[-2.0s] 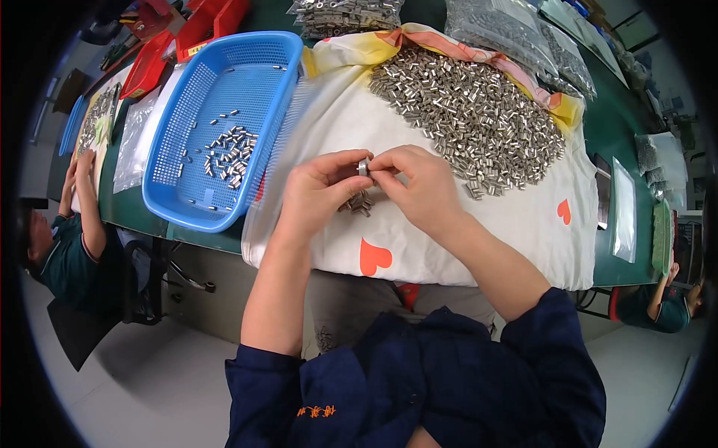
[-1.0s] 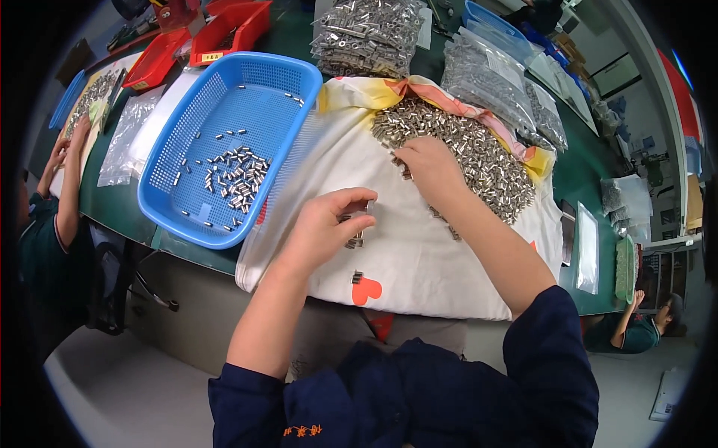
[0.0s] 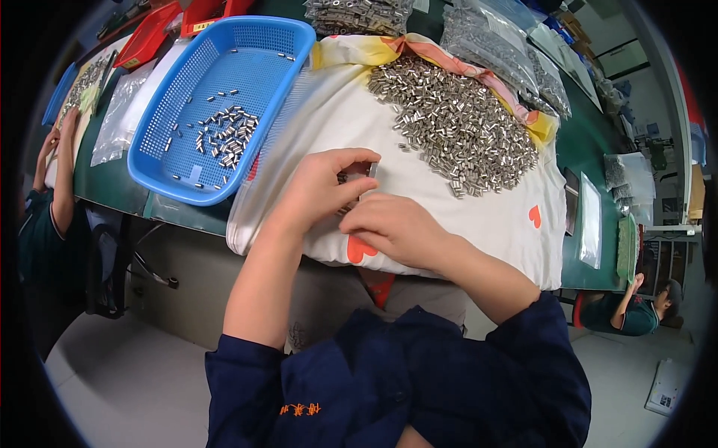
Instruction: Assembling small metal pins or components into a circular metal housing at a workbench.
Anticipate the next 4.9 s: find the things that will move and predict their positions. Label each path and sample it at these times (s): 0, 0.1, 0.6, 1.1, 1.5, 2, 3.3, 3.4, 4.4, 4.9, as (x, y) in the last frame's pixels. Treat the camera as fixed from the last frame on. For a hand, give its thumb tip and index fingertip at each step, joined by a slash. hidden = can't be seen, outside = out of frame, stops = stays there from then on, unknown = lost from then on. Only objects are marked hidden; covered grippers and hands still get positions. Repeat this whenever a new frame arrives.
round silver metal ring: (372, 170) (371, 166) (360, 155) (359, 157) (361, 163) (373, 170) (362, 163) (361, 163) (359, 158) (363, 168)
left hand: (368, 185)/(372, 161) (368, 182)/(371, 159) (361, 170)/(362, 145) (361, 170)/(360, 146) (360, 176)/(363, 153) (371, 182)/(375, 159) (362, 176)/(364, 151) (360, 177)/(364, 152) (360, 171)/(360, 147) (362, 181)/(365, 157)
right hand: (359, 235)/(348, 226) (388, 194)/(383, 186) (372, 161)/(370, 156) (376, 165)/(376, 159) (412, 148)/(412, 140) (406, 157)/(407, 155) (404, 143)/(403, 135) (412, 137)/(411, 130) (375, 162)/(374, 156) (402, 143)/(401, 134)

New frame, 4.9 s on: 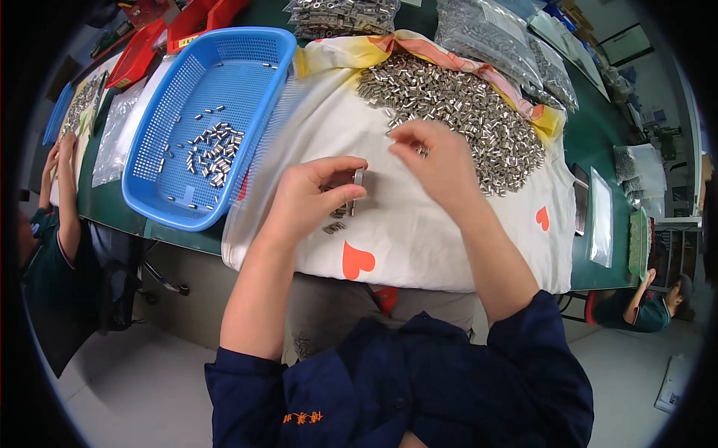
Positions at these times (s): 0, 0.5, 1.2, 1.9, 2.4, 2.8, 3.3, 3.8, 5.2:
round silver metal ring: (359, 177) (357, 172) (357, 170) (350, 172) (343, 171) (346, 175) (351, 169) (325, 166) (332, 179)
small metal pin: hidden (377, 153) (365, 172) (358, 174) (353, 171) (354, 176) hidden hidden hidden
left hand: (358, 191)/(361, 165) (358, 186)/(359, 160) (360, 186)/(360, 160) (353, 185)/(354, 158) (346, 188)/(346, 156) (348, 191)/(349, 159) (351, 182)/(350, 153) (329, 178)/(325, 150) (322, 192)/(329, 163)
right hand: (399, 149)/(398, 139) (385, 155)/(384, 153) (373, 175)/(374, 169) (367, 178)/(364, 173) (359, 179)/(356, 174) (359, 179)/(358, 175) (364, 169)/(372, 173) (407, 143)/(408, 160) (465, 190)/(460, 175)

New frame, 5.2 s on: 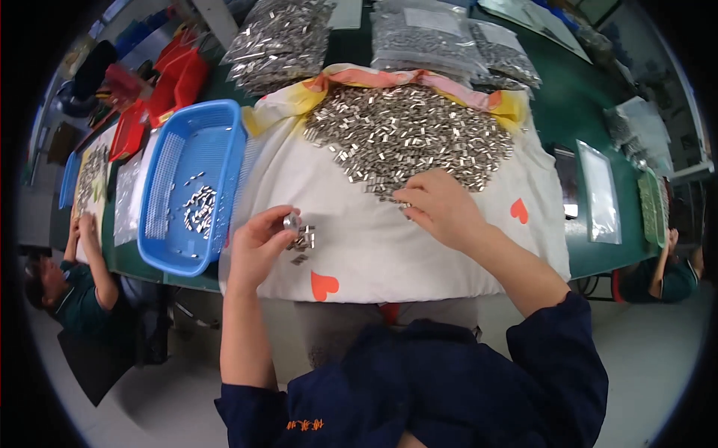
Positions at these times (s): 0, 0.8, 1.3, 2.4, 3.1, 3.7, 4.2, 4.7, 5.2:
round silver metal ring: (292, 222) (293, 241) (315, 217) (302, 211) (307, 218) (303, 211) (304, 209) (308, 216) (303, 209)
small metal pin: hidden hidden (355, 180) (303, 214) hidden hidden hidden hidden hidden
small metal pin: hidden hidden hidden hidden hidden hidden hidden (343, 172) (308, 207)
left hand: (285, 235)/(286, 210) (293, 254)/(293, 231) (312, 230)/(315, 208) (304, 226)/(302, 200) (308, 232)/(308, 208) (303, 223)/(303, 200) (305, 223)/(305, 200) (307, 232)/(309, 209) (304, 222)/(304, 199)
right hand: (411, 204)/(402, 191) (437, 117)/(451, 97) (362, 184)/(362, 180) (307, 215)/(305, 209) (352, 178)/(355, 175) (315, 211)/(311, 205) (313, 215)/(314, 205) (352, 171)/(349, 168) (317, 207)/(316, 203)

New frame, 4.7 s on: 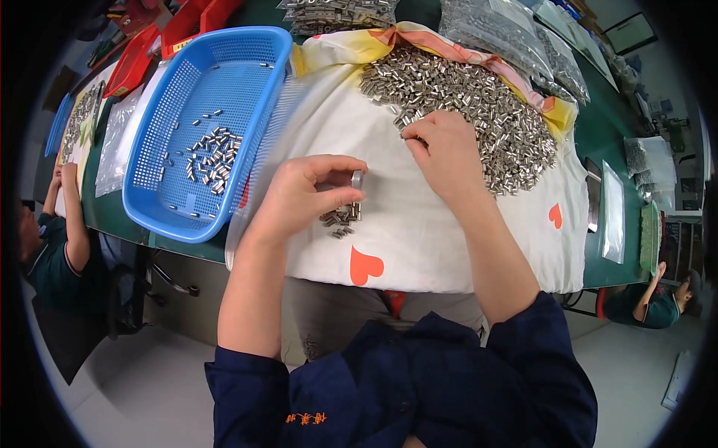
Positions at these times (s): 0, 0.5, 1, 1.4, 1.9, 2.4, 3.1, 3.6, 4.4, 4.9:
small metal pin: (403, 138) (364, 168) (359, 172) (361, 170) hidden hidden hidden hidden hidden hidden
small metal pin: hidden hidden hidden hidden (403, 138) (361, 168) hidden hidden hidden hidden
left hand: (353, 198)/(359, 170) (354, 185)/(356, 158) (353, 181)/(353, 155) (355, 187)/(358, 160) (357, 189)/(361, 165) (352, 182)/(355, 154) (351, 190)/(356, 162) (351, 193)/(358, 165) (352, 182)/(353, 154) (352, 192)/(358, 165)
right hand: (414, 139)/(411, 135) (376, 170)/(374, 165) (367, 176)/(369, 171) (367, 172)/(369, 168) (409, 138)/(408, 134) (368, 175)/(369, 166) (402, 146)/(402, 139) (414, 149)/(416, 146) (366, 172)/(368, 165) (418, 127)/(421, 123)

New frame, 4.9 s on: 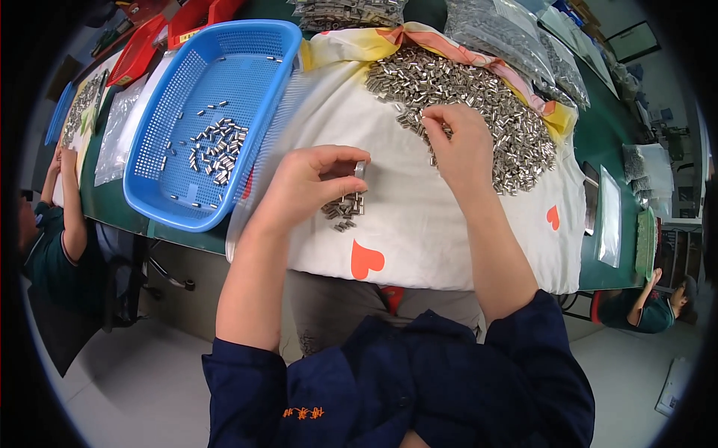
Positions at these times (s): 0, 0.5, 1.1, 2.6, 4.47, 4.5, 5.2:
small metal pin: hidden (406, 131) (361, 165) hidden hidden hidden hidden
small metal pin: hidden hidden hidden hidden (401, 115) (401, 115) (359, 160)
left hand: (353, 187)/(359, 161) (351, 186)/(360, 160) (353, 177)/(357, 150) (357, 195)/(365, 169) (349, 176)/(356, 150) (351, 179)/(359, 153) (353, 175)/(354, 147)
right hand: (419, 125)/(422, 122) (412, 135)/(414, 134) (368, 171)/(371, 164) (414, 119)/(412, 117) (402, 137)/(392, 135) (405, 124)/(397, 123) (368, 166)/(368, 161)

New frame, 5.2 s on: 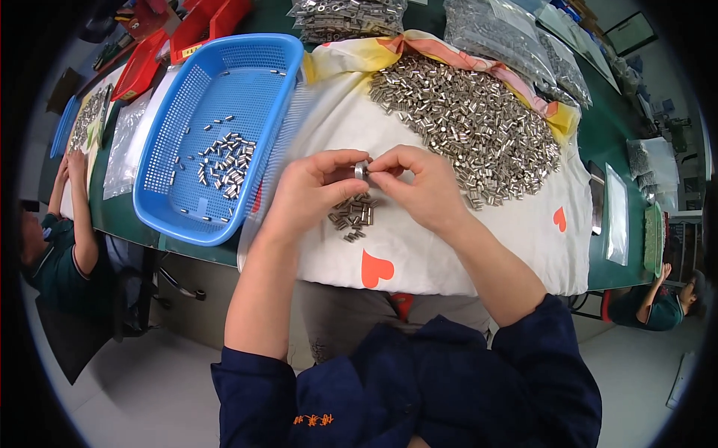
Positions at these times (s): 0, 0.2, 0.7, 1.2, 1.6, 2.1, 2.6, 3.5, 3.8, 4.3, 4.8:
small metal pin: hidden hidden hidden (406, 121) (369, 165) (363, 173) hidden hidden hidden hidden hidden
right hand: (376, 176)/(376, 171) (375, 177)/(379, 174) (377, 179)/(378, 172) (415, 129)/(417, 129) (384, 166)/(384, 164) (373, 174)/(375, 169) (404, 133)/(406, 131) (375, 172)/(373, 164) (373, 173)/(374, 168) (404, 143)/(403, 137) (393, 139)/(396, 138)

